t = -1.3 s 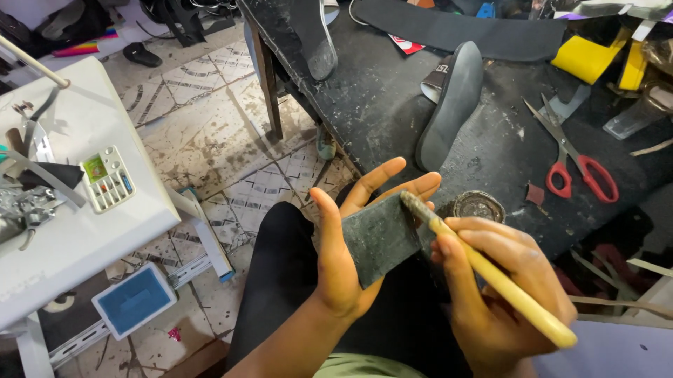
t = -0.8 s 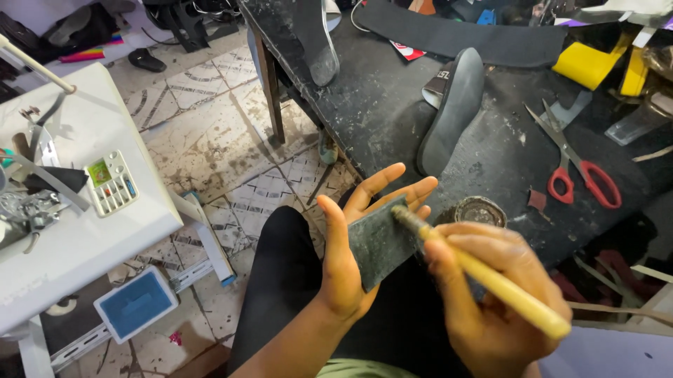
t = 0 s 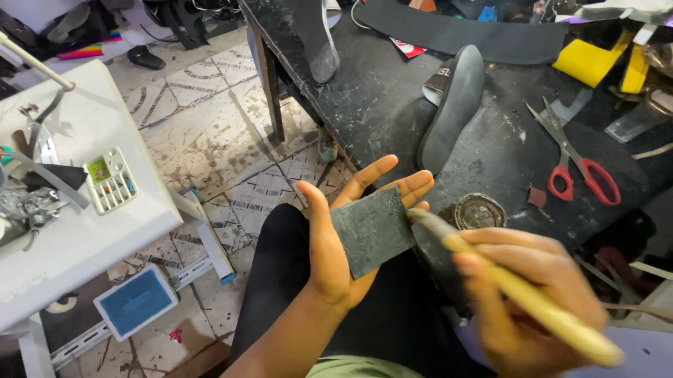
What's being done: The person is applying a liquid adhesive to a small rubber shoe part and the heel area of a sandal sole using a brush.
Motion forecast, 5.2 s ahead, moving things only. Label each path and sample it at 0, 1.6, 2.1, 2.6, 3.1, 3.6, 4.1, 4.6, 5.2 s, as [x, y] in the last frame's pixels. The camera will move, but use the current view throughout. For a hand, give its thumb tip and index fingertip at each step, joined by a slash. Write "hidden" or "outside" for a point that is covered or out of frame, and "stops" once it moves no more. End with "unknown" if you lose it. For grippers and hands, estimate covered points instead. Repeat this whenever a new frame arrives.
small dark rubber heel piece: [372, 231] [311, 180] [356, 66] [380, 68] [403, 60] stops
wooden-handled glue brush: [510, 286] [649, 257] [621, 283] [615, 290] [657, 262] outside outside [538, 265] [511, 264]
glue tin with lid: [475, 216] [475, 216] [475, 216] [475, 216] [475, 216] [475, 216] [484, 227] [481, 238] [477, 257]
left hand: [295, 182]/[393, 158] [250, 164]/[315, 145] [311, 24]/[362, 48] outside/[371, 38] [418, 49]/outside [528, 257]/[514, 185] [487, 186]/[502, 192] [470, 174]/[500, 207] [468, 190]/[500, 225]
right hand: [467, 246]/[487, 246] outside/[671, 285] [652, 285]/[608, 295] [661, 284]/[614, 285] outside/[657, 280] outside outside [520, 263]/[539, 249] [505, 274]/[514, 249]

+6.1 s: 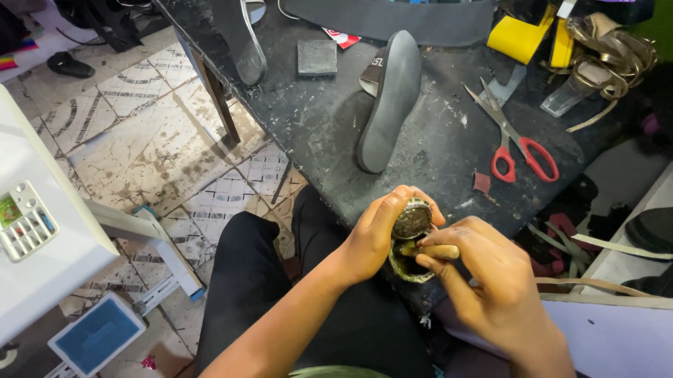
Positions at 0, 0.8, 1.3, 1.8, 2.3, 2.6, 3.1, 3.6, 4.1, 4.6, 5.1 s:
wooden-handled glue brush: [431, 251] [439, 252] [515, 235] [488, 265] outside outside [659, 216] [631, 229] [598, 233] [608, 242] [633, 250]
glue tin with lid: [411, 255] [410, 253] [410, 250] [417, 239] [425, 249] [420, 258] stops
left hand: [401, 190]/[432, 216] [374, 180]/[433, 215] [372, 179]/[432, 215] [360, 186]/[424, 202] [442, 249]/[441, 210] [403, 217]/[397, 154] [369, 71]/[392, 99] [340, 104]/[352, 86] [221, 165]/[323, 92] [324, 138]/[245, 126] [241, 155]/[209, 162]
right hand: [429, 261]/[430, 245] [423, 257]/[431, 241] [540, 215]/[540, 216] [529, 244]/[520, 250] outside/[669, 194] outside outside outside/[656, 249] [643, 239]/[601, 238] [655, 256]/[610, 251] [672, 266]/[629, 263]

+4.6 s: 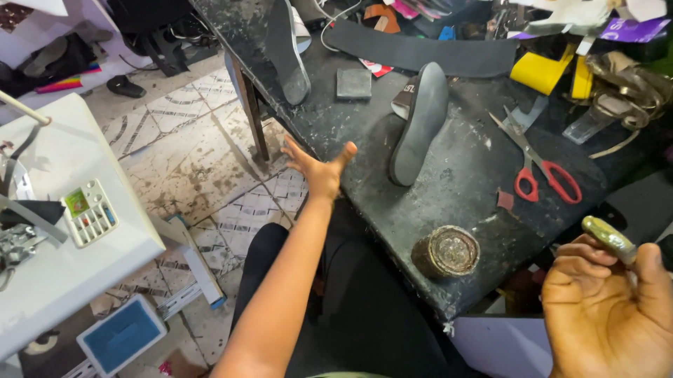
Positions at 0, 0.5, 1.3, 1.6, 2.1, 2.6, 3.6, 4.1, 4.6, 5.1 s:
wooden-handled glue brush: [614, 243] [639, 253] [643, 275] [601, 261] [534, 254] [434, 292] [452, 283] [436, 325] [470, 279] [455, 292]
black sandal with patterned strap: [419, 122] [419, 122] [422, 116] [436, 120] [368, 161] [338, 188] [362, 184] [352, 187] [349, 186] [343, 184]
left hand: [356, 150]/[286, 137] [278, 162]/[247, 169] [376, 85]/[418, 98] [377, 95]/[415, 90] [308, 154]/[344, 129] [298, 178]/[326, 137] [331, 187]/[339, 143] [328, 188]/[337, 143] [325, 189]/[328, 140] [329, 198]/[311, 145]
right hand: [656, 254]/[617, 251] outside/[635, 265] outside/[651, 275] [653, 268]/[621, 266] [582, 257]/[559, 258] [422, 292]/[443, 263] [381, 281]/[401, 268] [381, 301]/[402, 288] [403, 267]/[422, 258] [394, 267]/[413, 257]

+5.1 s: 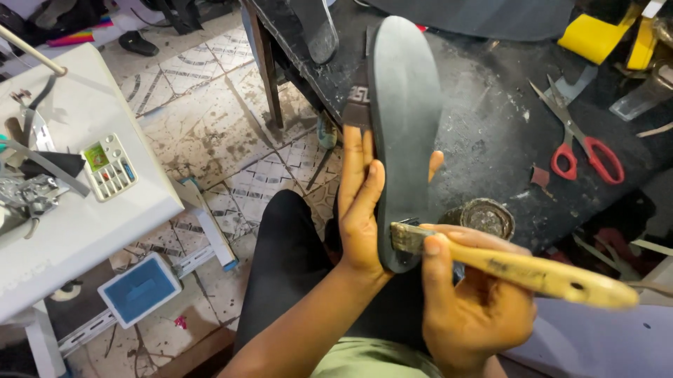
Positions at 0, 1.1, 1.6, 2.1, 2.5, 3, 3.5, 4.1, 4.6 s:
wooden-handled glue brush: [509, 267] [520, 264] [521, 268] [509, 287] [492, 312] [503, 268] [474, 309] [539, 226] [505, 259]
black sandal with patterned strap: [403, 143] [389, 143] [400, 141] [406, 143] [405, 150] [417, 151] [391, 146] stops
left hand: [374, 162]/[355, 105] [372, 169]/[347, 108] [377, 167]/[349, 106] [374, 162]/[359, 101] [374, 165]/[368, 104] [380, 166]/[370, 107] [364, 162]/[353, 104] [359, 155]/[364, 110] [352, 150]/[364, 111]
right hand: [440, 238]/[463, 229] [447, 239]/[468, 236] [445, 240]/[466, 232] [428, 259]/[455, 241] [416, 268]/[442, 255] [415, 248]/[443, 232] [406, 266]/[432, 255] [496, 234]/[499, 224] [486, 244]/[467, 233]

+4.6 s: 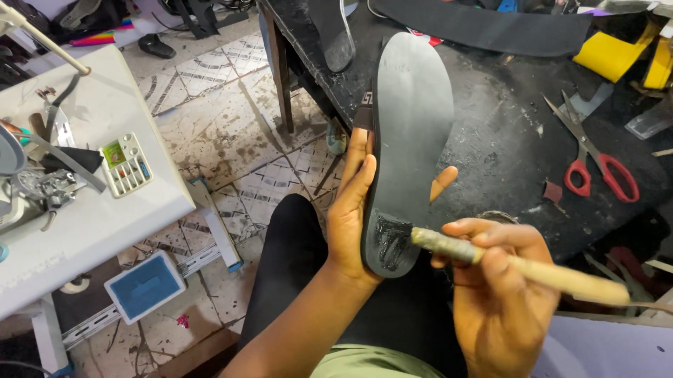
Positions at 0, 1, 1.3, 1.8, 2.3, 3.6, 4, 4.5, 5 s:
wooden-handled glue brush: [517, 267] [519, 269] [477, 266] [501, 258] [474, 260] [521, 274] [514, 266] [481, 308] [473, 303]
black sandal with patterned strap: [406, 153] [394, 149] [398, 150] [392, 150] [393, 152] [397, 149] [409, 151] [395, 153] [405, 158]
left hand: [367, 154]/[380, 116] [355, 152]/[351, 127] [358, 154]/[358, 124] [356, 153]/[351, 129] [353, 156]/[350, 124] [361, 156]/[364, 113] [372, 159]/[373, 116] stops
right hand: [499, 251]/[480, 240] [505, 270]/[491, 264] [469, 244]/[471, 258] [498, 235]/[489, 241] [482, 239]/[479, 256] [431, 257]/[454, 250] [429, 254]/[457, 241] [406, 282]/[428, 267] [400, 274]/[422, 259]

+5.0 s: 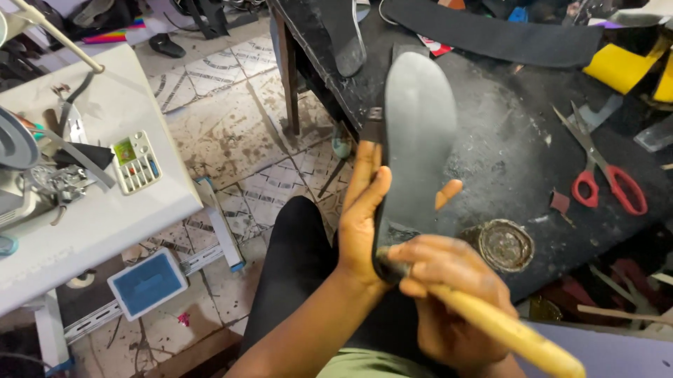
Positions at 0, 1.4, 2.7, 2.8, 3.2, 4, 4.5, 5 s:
wooden-handled glue brush: [475, 312] [485, 317] [523, 298] [520, 293] [501, 311] [633, 259] [645, 299] outside
black sandal with patterned strap: [411, 165] [390, 159] [388, 155] [389, 157] [396, 165] [399, 161] [411, 165] [457, 139]
left hand: [379, 168]/[378, 125] [362, 161]/[363, 126] [357, 160]/[353, 132] [356, 161]/[354, 135] [366, 166]/[362, 137] [362, 162]/[358, 141] [374, 165]/[379, 139] [432, 140]/[428, 118]
right hand: [402, 281]/[425, 266] [409, 293]/[434, 277] [442, 267]/[471, 258] [439, 266]/[467, 259] [430, 276]/[451, 267] [658, 272]/[642, 272] [611, 252]/[635, 241] [651, 267]/[640, 242]

